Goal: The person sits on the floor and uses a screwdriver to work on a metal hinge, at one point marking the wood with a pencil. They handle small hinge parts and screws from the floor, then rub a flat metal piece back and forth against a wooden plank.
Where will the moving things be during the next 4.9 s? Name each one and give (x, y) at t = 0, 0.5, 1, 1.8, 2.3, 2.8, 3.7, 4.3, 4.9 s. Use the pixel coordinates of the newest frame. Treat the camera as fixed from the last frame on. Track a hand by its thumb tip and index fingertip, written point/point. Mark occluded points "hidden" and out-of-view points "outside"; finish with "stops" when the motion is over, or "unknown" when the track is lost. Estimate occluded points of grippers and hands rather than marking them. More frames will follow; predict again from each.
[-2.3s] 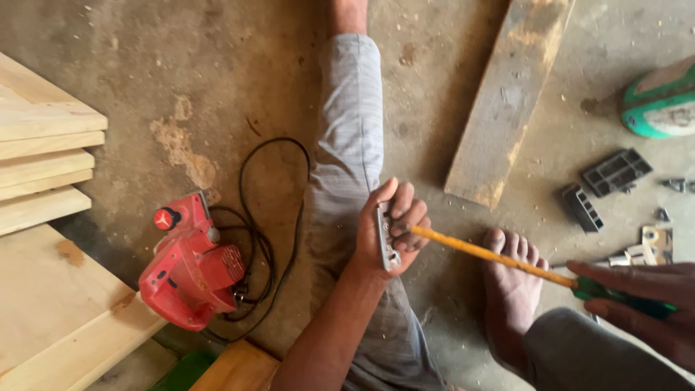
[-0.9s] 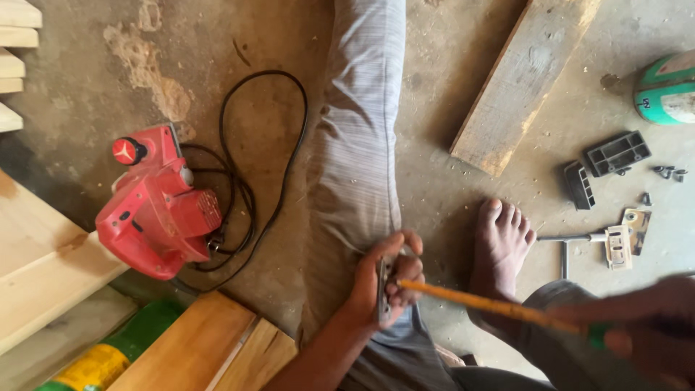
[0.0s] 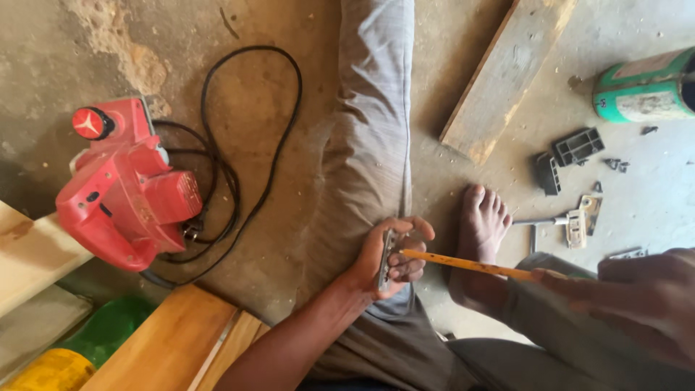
screwdriver with yellow shaft and green handle: (521, 275) (554, 219) (557, 167) (532, 169) (519, 175) (531, 170) (536, 161) (500, 173) (519, 138)
flat metal hinge plate: (387, 260) (401, 227) (422, 146) (436, 126) (429, 141) (435, 143) (436, 157) (450, 177) (446, 156)
left hand: (408, 226)/(424, 236) (423, 191)/(435, 202) (451, 110)/(459, 124) (468, 93)/(470, 113) (457, 101)/(460, 123) (461, 99)/(463, 122) (463, 108)/(466, 127) (473, 121)/(481, 146) (465, 110)/(472, 138)
right hand: (601, 309)/(553, 278) (604, 244)/(616, 229) (601, 190)/(606, 174) (525, 175)/(534, 164) (503, 179)/(507, 169) (502, 166)/(504, 162) (507, 153)/(499, 149) (479, 169)/(480, 165) (505, 142)/(512, 144)

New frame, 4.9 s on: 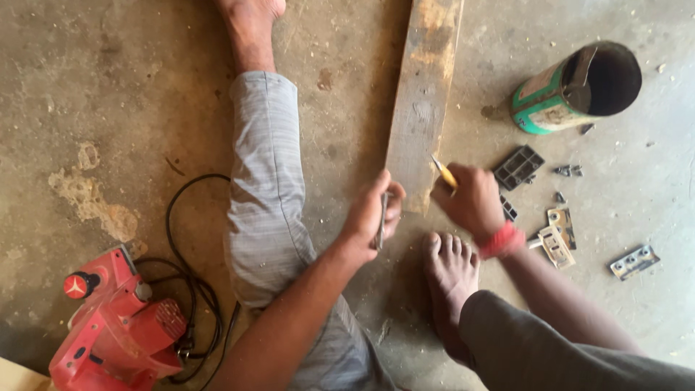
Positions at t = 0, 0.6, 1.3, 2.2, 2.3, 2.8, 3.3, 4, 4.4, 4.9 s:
screwdriver with yellow shaft and green handle: (451, 180) (454, 253) (430, 254) (452, 268) (451, 266) (441, 264) (427, 263) (459, 279) (443, 286) (445, 278)
flat metal hinge plate: (381, 220) (339, 213) (313, 242) (317, 248) (318, 248) (317, 248) (315, 250) (323, 251) (319, 259) (321, 253)
left hand: (383, 175)/(399, 197) (334, 161)/(357, 182) (307, 188)/(327, 212) (308, 192)/(335, 218) (308, 193)/(335, 217) (310, 193)/(328, 224) (325, 202)/(324, 231) (327, 200)/(329, 231) (330, 208)/(329, 238) (330, 208)/(331, 236)
right hand: (438, 188)/(446, 187) (416, 242)/(417, 246) (471, 273)/(454, 245) (504, 289)/(478, 255) (505, 289)/(479, 255) (496, 279)/(465, 257) (479, 277)/(441, 256) (520, 287)/(485, 271) (487, 301)/(455, 281) (501, 298)/(466, 274)

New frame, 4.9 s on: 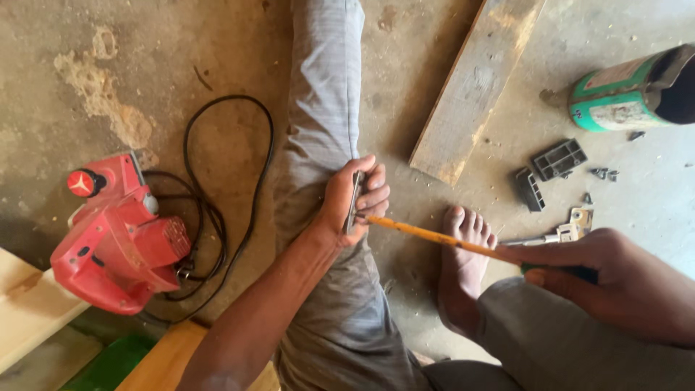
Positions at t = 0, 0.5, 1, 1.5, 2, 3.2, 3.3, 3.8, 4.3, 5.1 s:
screwdriver with yellow shaft and green handle: (478, 250) (506, 241) (497, 254) (495, 273) (492, 273) (488, 272) (488, 268) (484, 247) (551, 158) (488, 184)
flat metal hinge plate: (353, 202) (363, 200) (362, 222) (360, 224) (360, 224) (357, 222) (358, 220) (357, 216) (332, 219) (368, 212)
left hand: (371, 158)/(368, 186) (359, 144)/(368, 177) (361, 163)/(370, 204) (365, 171)/(366, 210) (370, 173)/(365, 208) (371, 173)/(365, 208) (371, 172)/(364, 206) (368, 166)/(362, 203) (327, 153)/(336, 203) (368, 151)/(380, 193)
right hand: (533, 279)/(502, 250) (573, 270)/(537, 238) (574, 282)/(530, 254) (545, 301)/(519, 279) (553, 308)/(522, 276) (554, 307)/(505, 266) (564, 314)/(512, 268) (585, 290)/(519, 250) (568, 226)/(558, 189) (518, 234)/(512, 207)

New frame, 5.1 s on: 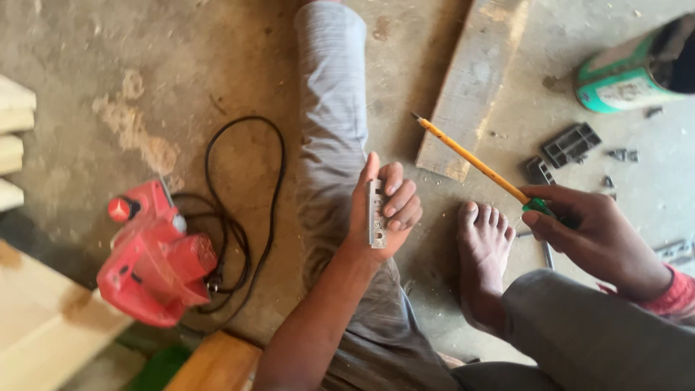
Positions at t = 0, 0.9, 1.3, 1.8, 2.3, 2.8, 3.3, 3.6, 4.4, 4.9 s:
screwdriver with yellow shaft and green handle: (494, 176) (501, 158) (499, 159) (514, 155) (516, 156) (542, 162) (557, 168) (570, 175) (633, 175) (596, 158)
flat metal hinge plate: (377, 214) (426, 125) (447, 146) (495, 145) (479, 149) (463, 187) stops
weathered wooden plank: (478, 72) (478, 72) (478, 72) (478, 72) (478, 72) (480, 44) (437, 55) (391, 112) (366, 148) (355, 150)
left hand: (371, 155)/(385, 193) (421, 127)/(418, 124) (444, 164)/(448, 152) (485, 169)/(491, 163) (479, 159)/(462, 155) (471, 155)/(500, 127) (473, 173)/(486, 136) (491, 185)/(485, 143) (455, 211)/(472, 185) (452, 118)/(456, 103)
right hand: (529, 222)/(522, 196) (500, 204)/(502, 195) (503, 207)/(503, 197) (511, 203)/(512, 194) (513, 207)/(513, 200) (538, 214)/(537, 203) (559, 225)/(556, 209) (583, 236)/(579, 214) (675, 232)/(656, 188) (650, 171)/(621, 147)

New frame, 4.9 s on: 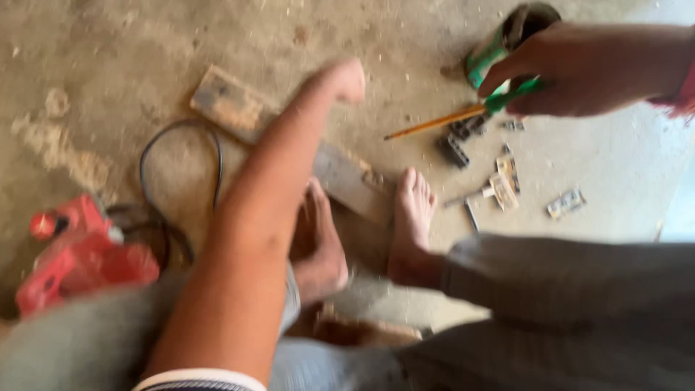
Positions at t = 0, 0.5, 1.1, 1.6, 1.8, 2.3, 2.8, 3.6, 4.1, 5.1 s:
screwdriver with yellow shaft and green handle: (472, 112) (381, 2) (393, 184) (395, 181) (395, 186) (395, 178) (400, 139) (402, 122) (404, 176) (396, 114)
left hand: (365, 101)/(368, 90) outside (391, 178)/(378, 159) (386, 162)/(361, 139) (374, 159)/(358, 146) (417, 175)/(409, 206) (422, 161)/(421, 176) (418, 147)/(418, 171) (417, 161)/(377, 137) (338, 60)/(327, 66)
right hand: (508, 114)/(488, 102) (413, 3)/(402, 6) (403, 230)/(392, 223) (404, 225)/(398, 213) (405, 226)/(395, 215) (398, 188)/(395, 181) (405, 115)/(429, 79) (411, 108)/(430, 63) (403, 221)/(405, 213) (411, 130)/(415, 110)

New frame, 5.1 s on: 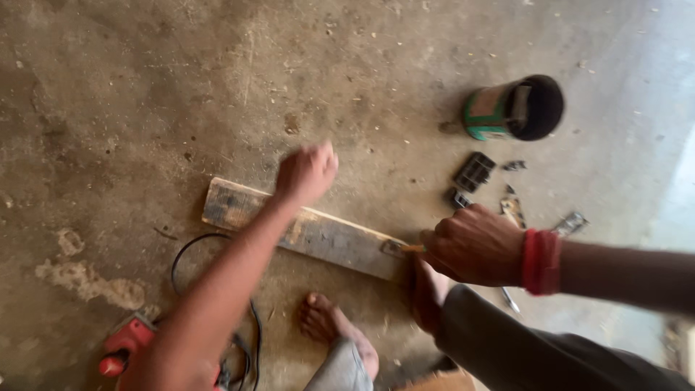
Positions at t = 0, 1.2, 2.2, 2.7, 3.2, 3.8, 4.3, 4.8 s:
screwdriver with yellow shaft and green handle: (418, 249) (436, 304) (446, 310) (444, 302) (488, 267) (424, 241) stops
metal T-handle wrench: (507, 299) (507, 299) (507, 299) (507, 299) (507, 299) (507, 299) (519, 263) (521, 261)
left hand: (338, 153)/(329, 160) (401, 249)/(402, 237) (404, 251)/(405, 247) (397, 245)/(398, 240) (395, 244)/(395, 242) (410, 192)/(411, 189) (444, 199)/(445, 196) (483, 248)/(490, 237)
right hand: (433, 258)/(432, 227) (442, 304)/(439, 282) (452, 306)/(441, 283) (452, 305)/(451, 283) (517, 260)/(517, 255) (444, 242)/(448, 231) (464, 221)/(453, 220) (470, 228)/(464, 216)

